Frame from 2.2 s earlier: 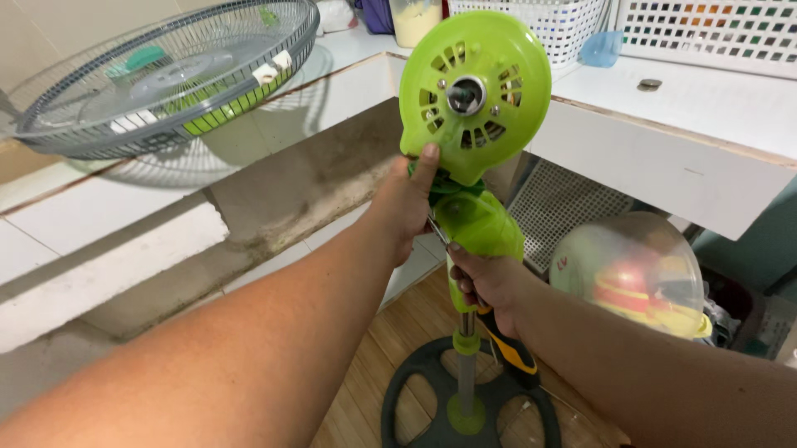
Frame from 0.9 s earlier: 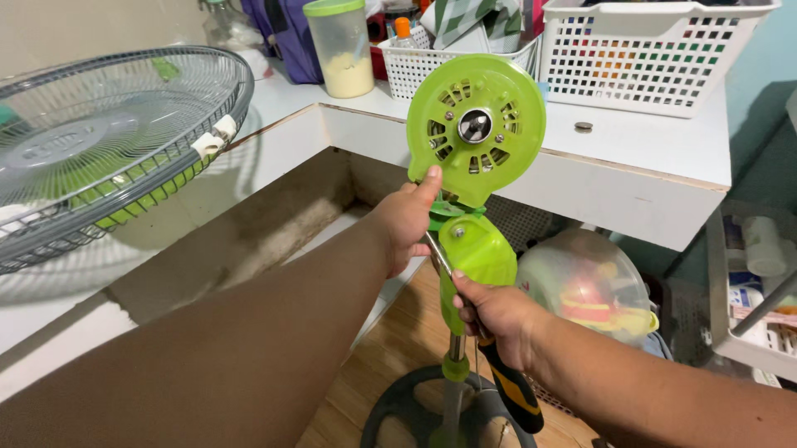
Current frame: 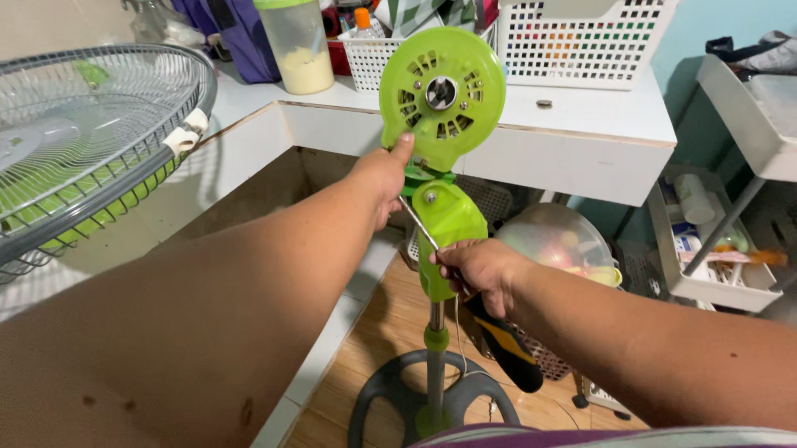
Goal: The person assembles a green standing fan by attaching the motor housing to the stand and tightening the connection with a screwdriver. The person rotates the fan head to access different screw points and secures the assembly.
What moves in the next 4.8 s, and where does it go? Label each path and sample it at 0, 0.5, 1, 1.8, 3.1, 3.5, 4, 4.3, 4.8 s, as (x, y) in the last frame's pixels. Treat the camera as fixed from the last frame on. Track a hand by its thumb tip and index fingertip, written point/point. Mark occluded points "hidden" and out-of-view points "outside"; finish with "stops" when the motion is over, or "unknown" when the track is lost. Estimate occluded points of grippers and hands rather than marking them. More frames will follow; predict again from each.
green standing fan: (446, 218) (445, 214) (433, 209) (425, 219) (491, 218) (539, 234) (579, 241) (591, 234) (629, 235)
black and yellow screwdriver: (471, 296) (457, 292) (445, 289) (441, 289) (484, 305) (548, 328) (621, 341) (653, 346) (685, 340)
left hand: (407, 135)/(414, 156) (416, 140)/(424, 151) (397, 128)/(417, 143) (403, 171)/(395, 180) (459, 113)/(448, 137) (548, 102)/(460, 121) (565, 85)/(547, 119) (557, 77)/(554, 120) (611, 70)/(550, 59)
right hand: (437, 254)/(435, 264) (436, 247)/(432, 256) (427, 245)/(421, 255) (423, 252)/(417, 262) (472, 249)/(467, 268) (527, 267)/(521, 289) (592, 280)/(585, 306) (624, 272)/(616, 300) (653, 264)/(645, 291)

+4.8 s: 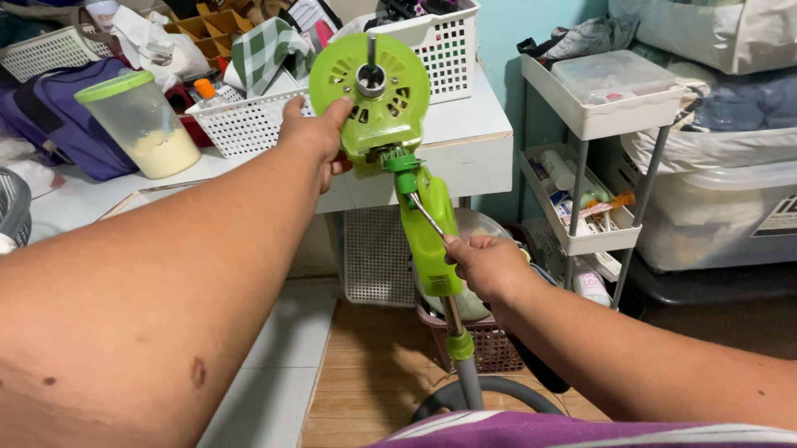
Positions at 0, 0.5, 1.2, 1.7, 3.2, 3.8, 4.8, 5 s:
green standing fan: (426, 221) (434, 227) (429, 245) (429, 245) (421, 213) (423, 238) (332, 277) (335, 271)
black and yellow screwdriver: (487, 294) (506, 290) (510, 277) (513, 269) (465, 276) (475, 298) (411, 306) (418, 303)
left hand: (347, 97)/(311, 97) (337, 84)/(357, 111) (340, 105)/(314, 136) (377, 115)/(323, 161) (336, 78)/(374, 120) (327, 107)/(362, 156) (190, 173)/(240, 191) (216, 179)/(189, 188)
right hand: (447, 240)/(451, 264) (462, 244)/(466, 269) (470, 247)/(484, 277) (469, 238)/(491, 266) (442, 225)/(446, 251) (443, 250)/(446, 273) (362, 268)/(384, 296) (364, 263)/(384, 291)

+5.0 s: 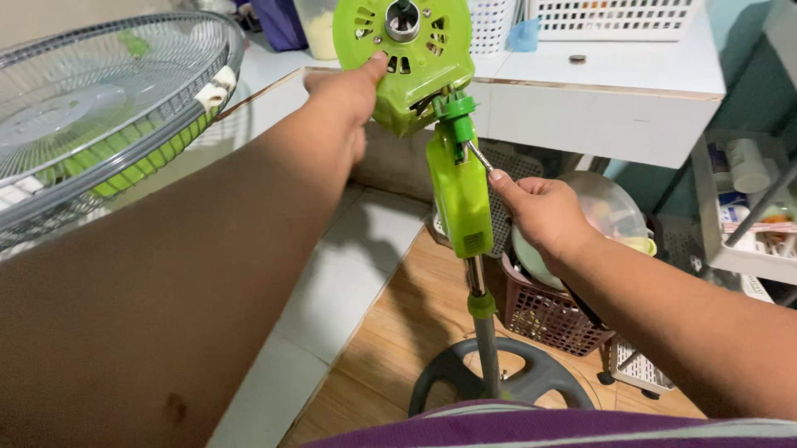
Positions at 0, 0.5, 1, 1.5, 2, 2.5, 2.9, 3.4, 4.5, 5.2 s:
green standing fan: (458, 180) (440, 166) (419, 144) (412, 137) (437, 137) (452, 133) (457, 131) (463, 139) (491, 169) (482, 186)
black and yellow screwdriver: (536, 234) (517, 206) (491, 167) (485, 158) (510, 200) (534, 217) (539, 220) (528, 245) (561, 275) (550, 283)
left hand: (381, 54)/(353, 63) outside outside outside outside outside outside outside (473, 23)/(421, 2) (409, 37)/(507, 70)
right hand: (493, 177)/(504, 212) (479, 164)/(487, 189) (451, 131)/(460, 161) (444, 126)/(453, 160) (476, 142)/(486, 184) (498, 143)/(502, 187) (503, 146)/(501, 191) (495, 167)/(484, 208) (537, 186)/(531, 230) (528, 224)/(524, 258)

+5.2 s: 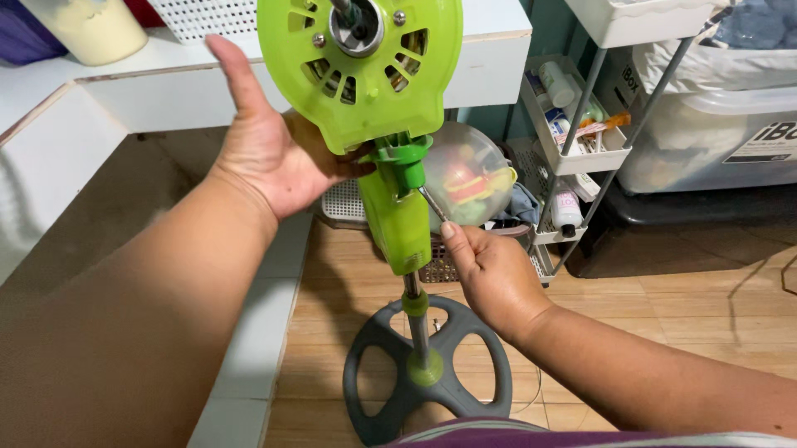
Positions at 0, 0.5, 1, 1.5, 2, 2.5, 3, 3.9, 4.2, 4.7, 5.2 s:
green standing fan: (396, 209) (393, 202) (383, 206) (375, 215) (371, 211) (365, 217) (371, 204) (370, 193) (368, 194) (364, 197) (362, 179)
black and yellow screwdriver: (486, 276) (485, 265) (474, 275) (466, 275) (463, 271) (469, 271) (470, 260) (474, 246) (475, 247) (474, 246) (476, 202)
left hand: (238, 45)/(376, 62) (323, 33)/(378, 39) (315, 27)/(366, 18) (303, 22)/(353, 8) (286, 24)/(334, 4) (282, 37)/(329, 13) (253, 24)/outside (301, 57)/(312, 49) (345, 57)/outside outside unknown
right hand: (448, 226)/(451, 256) (446, 218)/(450, 249) (434, 228)/(441, 265) (425, 232)/(437, 266) (424, 229)/(436, 256) (424, 232)/(440, 268) (427, 220)/(447, 260) (434, 204)/(456, 251) (434, 202)/(458, 251) (429, 203)/(454, 252) (424, 167)/(449, 203)

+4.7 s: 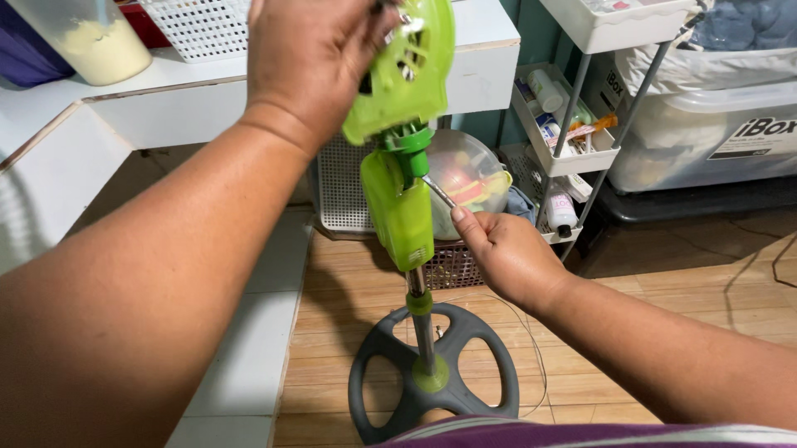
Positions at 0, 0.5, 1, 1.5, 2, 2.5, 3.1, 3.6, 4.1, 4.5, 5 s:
green standing fan: (398, 207) (393, 190) (388, 177) (378, 159) (365, 164) (365, 170) (364, 170) (386, 185) (402, 193) (420, 198) (436, 194)
black and yellow screwdriver: (501, 254) (502, 211) (487, 209) (472, 158) (463, 159) (457, 190) (467, 250) (507, 267) (502, 292) (502, 297) (508, 290)
right hand: (456, 212)/(480, 260) (451, 178)/(473, 213) (442, 171)/(452, 189) (436, 146)/(396, 96) (418, 140)/(382, 100) (416, 162)/(381, 130) (409, 186)/(387, 143) (447, 198)/(428, 158) (446, 220)/(426, 172) (455, 229)/(438, 183) (464, 230)/(451, 180)

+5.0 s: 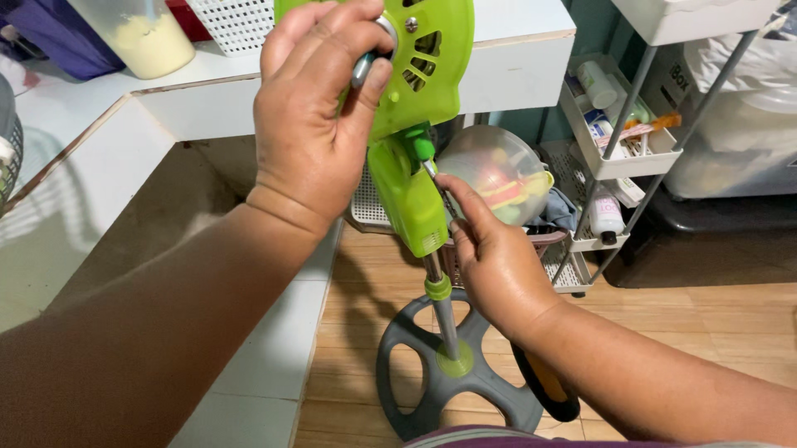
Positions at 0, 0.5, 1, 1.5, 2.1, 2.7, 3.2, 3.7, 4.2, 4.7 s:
green standing fan: (408, 194) (404, 199) (404, 205) (399, 209) (399, 209) (402, 203) (397, 192) (390, 183) (389, 199) (385, 202)
black and yellow screwdriver: (496, 294) (501, 291) (502, 299) (502, 294) (493, 282) (494, 284) (477, 274) (461, 278) (469, 279) (459, 290)
left hand: (386, 66)/(383, 49) (382, 68)/(375, 58) (386, 77)/(382, 68) (387, 81)/(381, 65) (385, 49)/(384, 36) (409, 50)/(399, 36) (391, 25)/(386, 7) (383, 6)/outside (389, 35)/(382, 10) (383, 72)/(376, 45)
right hand: (454, 230)/(443, 177) (462, 237)/(449, 180) (461, 244)/(448, 188) (461, 245)/(449, 189) (465, 252)/(446, 190) (462, 249)/(447, 192) (443, 218)/(432, 208) (428, 206)/(411, 205) (433, 187)/(433, 226) (428, 195)/(434, 243)

